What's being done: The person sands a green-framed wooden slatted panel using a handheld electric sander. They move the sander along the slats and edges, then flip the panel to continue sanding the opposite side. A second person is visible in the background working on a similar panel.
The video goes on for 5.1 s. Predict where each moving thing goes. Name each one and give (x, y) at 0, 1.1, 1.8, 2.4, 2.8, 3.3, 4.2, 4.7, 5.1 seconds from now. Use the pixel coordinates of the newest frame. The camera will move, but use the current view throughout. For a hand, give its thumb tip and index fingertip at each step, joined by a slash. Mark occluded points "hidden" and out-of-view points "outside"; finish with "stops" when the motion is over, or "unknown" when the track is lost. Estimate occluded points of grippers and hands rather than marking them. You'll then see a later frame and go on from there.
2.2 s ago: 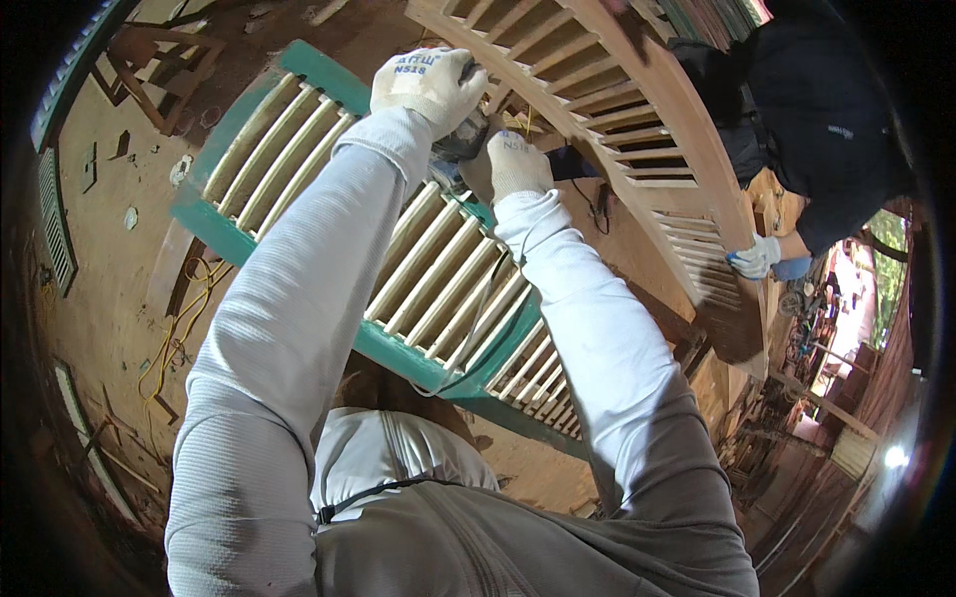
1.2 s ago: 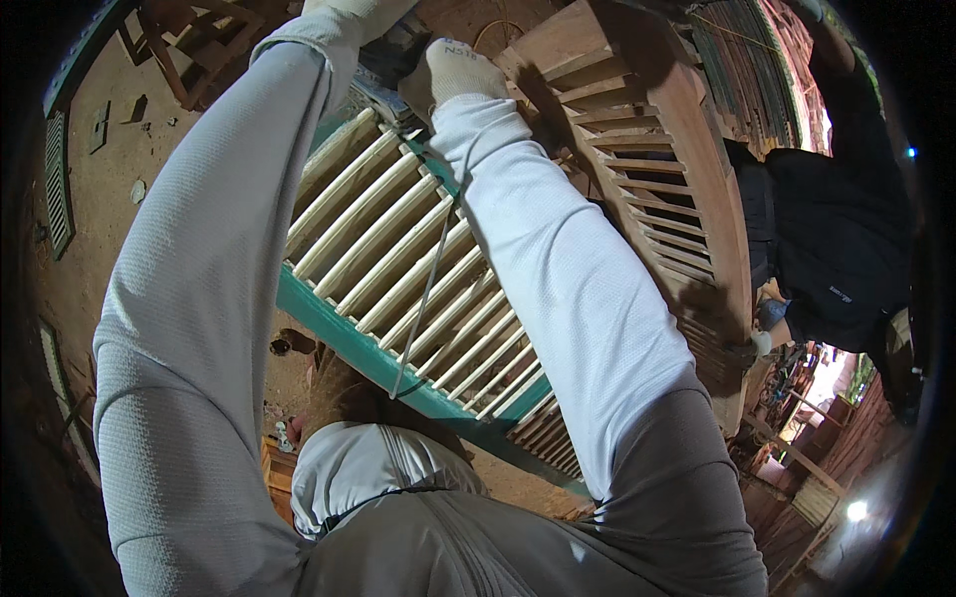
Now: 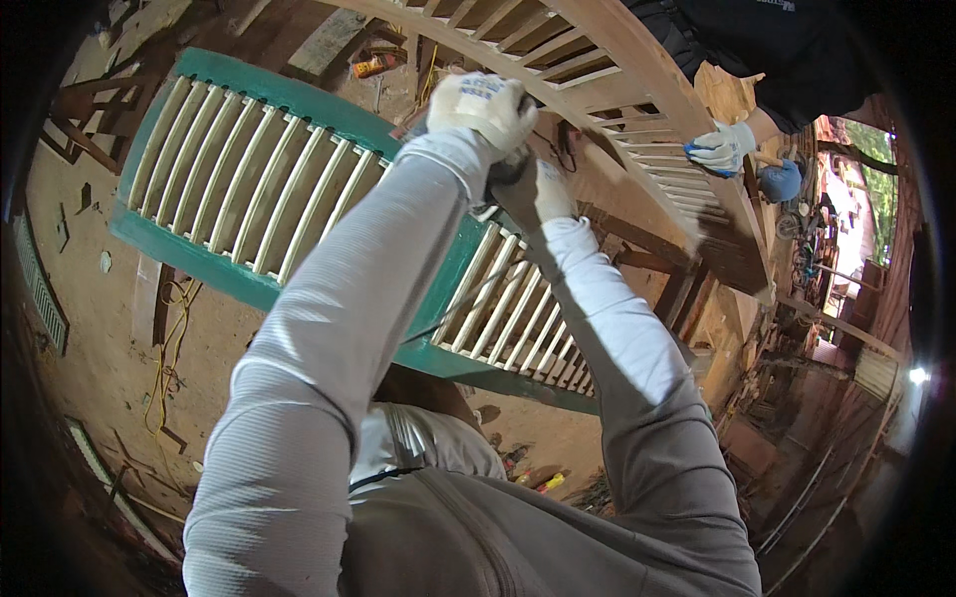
blue and black electric sander: (496, 170) (399, 97) (260, 58) (442, 128) (513, 177) (533, 196) (555, 215) (539, 202) (446, 202)
left hand: (532, 104)/(508, 95) (422, 14)/(408, 6) outside (470, 46)/(450, 32) (558, 113)/(544, 95) (583, 140)/(567, 124) (596, 171)/(579, 151) (582, 152)/(557, 136) (451, 161)/(377, 116)
right hand: (528, 179)/(524, 159) (441, 92)/(438, 88) (299, 49)/(311, 44) (479, 130)/(479, 128) (524, 182)/(536, 172) (529, 199)/(547, 177) (554, 223)/(573, 203) (560, 211)/(562, 195) (455, 233)/(485, 197)

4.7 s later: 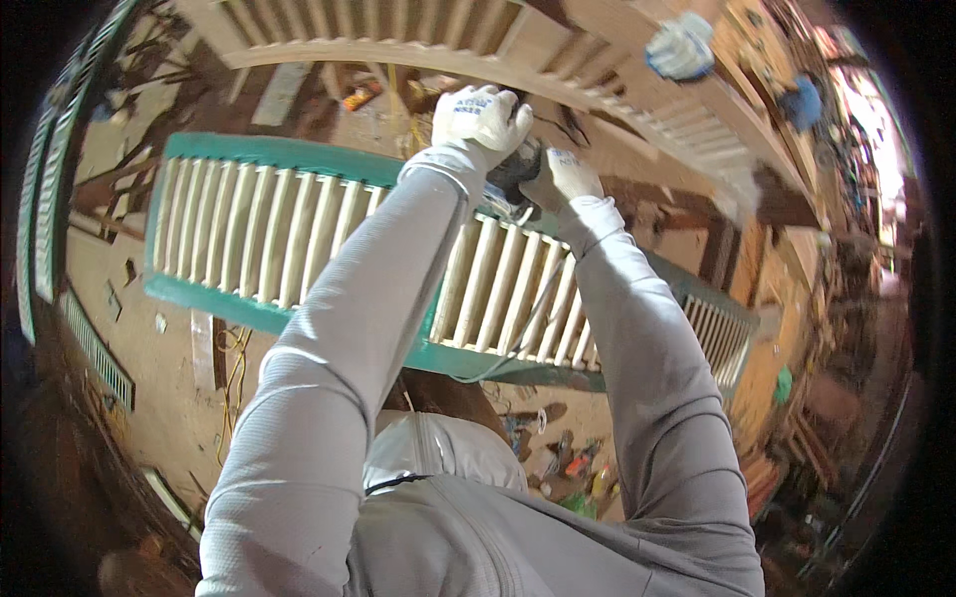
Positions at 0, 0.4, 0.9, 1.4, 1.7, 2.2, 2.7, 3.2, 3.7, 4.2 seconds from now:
blue and black electric sander: (511, 176) (399, 198) (151, 293) (139, 231) (157, 150) (141, 265) (162, 134) (140, 267) (162, 148) (155, 170)
left hand: (528, 110)/(505, 104) (374, 159)/(313, 142) (141, 271)/(126, 247) (140, 209)/(136, 179) (165, 123)/(168, 101) (134, 253)/(132, 223) (174, 102)/(177, 86) (132, 241)/(130, 212) (165, 116)/(167, 98) (159, 142)/(163, 119)
right hand: (541, 181)/(542, 164) (424, 226)/(447, 185) (158, 339)/(178, 281) (117, 267)/(163, 236) (122, 183)/(179, 158) (124, 306)/(164, 282) (124, 168)/(182, 148) (126, 305)/(167, 275) (129, 185)/(181, 160) (124, 209)/(177, 184)

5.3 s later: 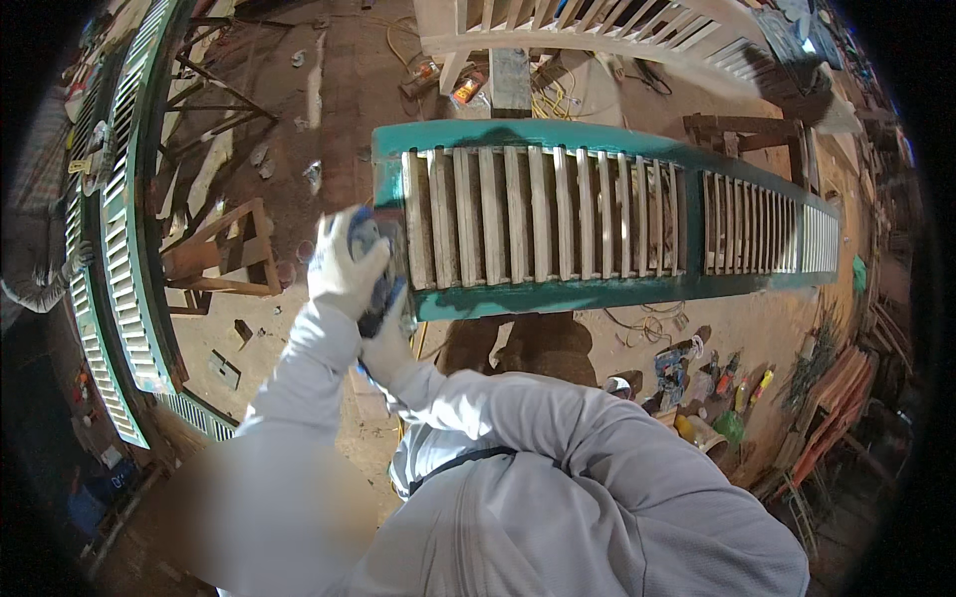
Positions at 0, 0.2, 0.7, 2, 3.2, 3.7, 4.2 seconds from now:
blue and black electric sander: (379, 272) (357, 181) (387, 304) (378, 198) (360, 178) (384, 278) (359, 201)
left hand: (381, 250)/(360, 219) (363, 149)/(341, 122) (388, 275)/(367, 242) (384, 159)/(358, 130) (354, 140)/(330, 117) (384, 250)/(360, 219) (361, 174)/(340, 150)
right hand: (341, 333)/(406, 286) (313, 244)/(393, 199) (353, 361)/(409, 309) (333, 251)/(405, 208) (310, 238)/(390, 189) (349, 338)/(412, 285) (324, 277)/(398, 221)

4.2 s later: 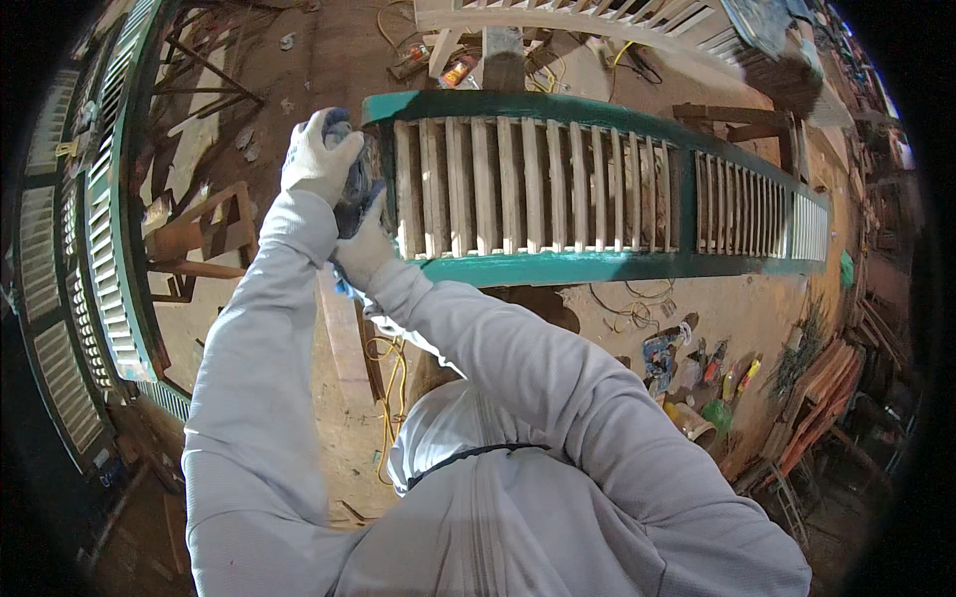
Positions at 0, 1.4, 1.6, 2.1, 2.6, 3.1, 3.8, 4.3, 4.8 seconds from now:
blue and black electric sander: (354, 173) (362, 191) (368, 260) (372, 246) (365, 261) (542, 306) (737, 287) (678, 285) (763, 287)
left hand: (358, 144)/(337, 121) (367, 158)/(354, 129) (375, 227)/(360, 195) (373, 211)/(359, 179) (342, 228)/(332, 197) (530, 349)/(541, 284) (748, 309)/(755, 276) (684, 311)/(695, 269) (773, 303)/(776, 273)
right hand: (314, 250)/(392, 197) (308, 244)/(387, 213) (327, 316)/(395, 272) (326, 303)/(397, 257) (362, 325)/(394, 251) (568, 331)/(553, 280) (742, 292)/(739, 272) (679, 285)/(674, 276) (760, 289)/(757, 277)

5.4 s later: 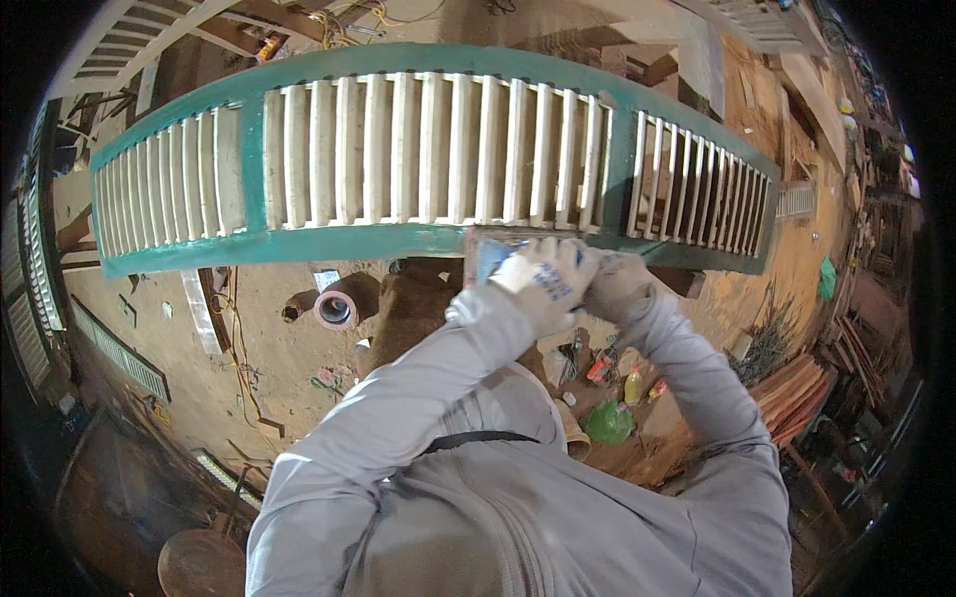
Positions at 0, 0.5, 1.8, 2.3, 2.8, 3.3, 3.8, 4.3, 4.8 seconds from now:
blue and black electric sander: (538, 266) (285, 279) (492, 272) (295, 282) (531, 271) (519, 267) (350, 278) (584, 263) (523, 267)
left hand: (573, 303)/(579, 253) (295, 310)/(284, 254) (516, 311)/(517, 257) (307, 307)/(300, 248) (547, 302)/(559, 245) (535, 300)/(542, 246) (365, 304)/(369, 244) (619, 308)/(630, 264) (543, 306)/(548, 255)
right hand: (574, 285)/(571, 255) (307, 274)/(308, 253) (517, 283)/(517, 260) (315, 270)/(319, 260) (554, 271)/(554, 261) (542, 272)/(543, 261) (380, 270)/(383, 256) (611, 287)/(612, 269) (545, 277)/(548, 259)

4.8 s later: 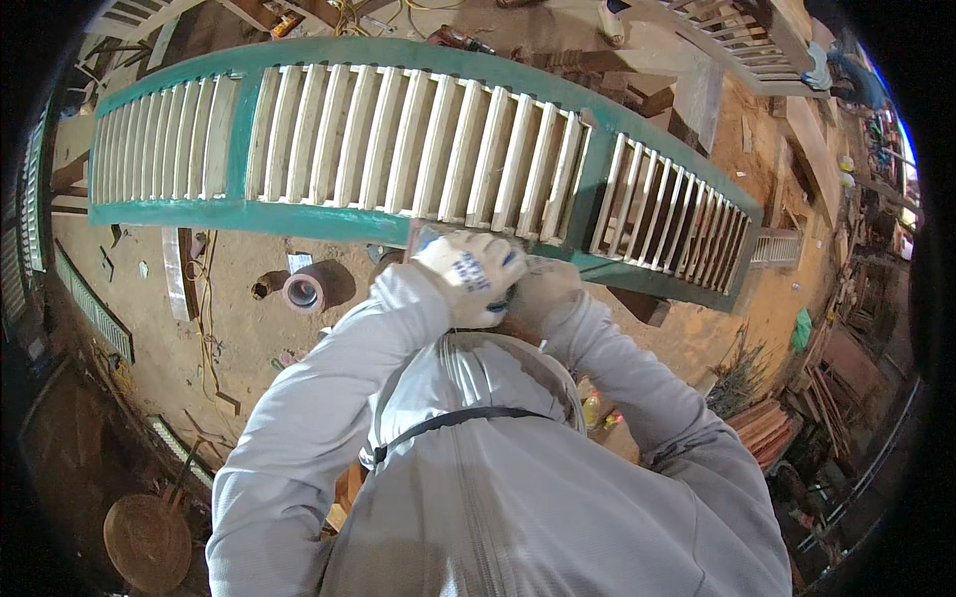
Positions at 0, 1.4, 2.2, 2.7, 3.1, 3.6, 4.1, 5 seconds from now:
blue and black electric sander: (481, 269) (391, 253) (424, 257) (459, 257) (240, 244) (496, 276) (635, 299) (614, 298)
left hand: (494, 308)/(506, 260) (399, 293)/(409, 242) (431, 298)/(439, 243) (482, 303)/(488, 261) (248, 272)/(243, 218) (505, 314)/(518, 257) (669, 336)/(678, 300) (622, 322)/(637, 281)
right hand: (502, 282)/(509, 266) (423, 276)/(427, 261) (447, 280)/(453, 261) (496, 286)/(500, 273) (265, 250)/(267, 243) (513, 285)/(513, 275) (660, 314)/(660, 306) (620, 297)/(615, 288)

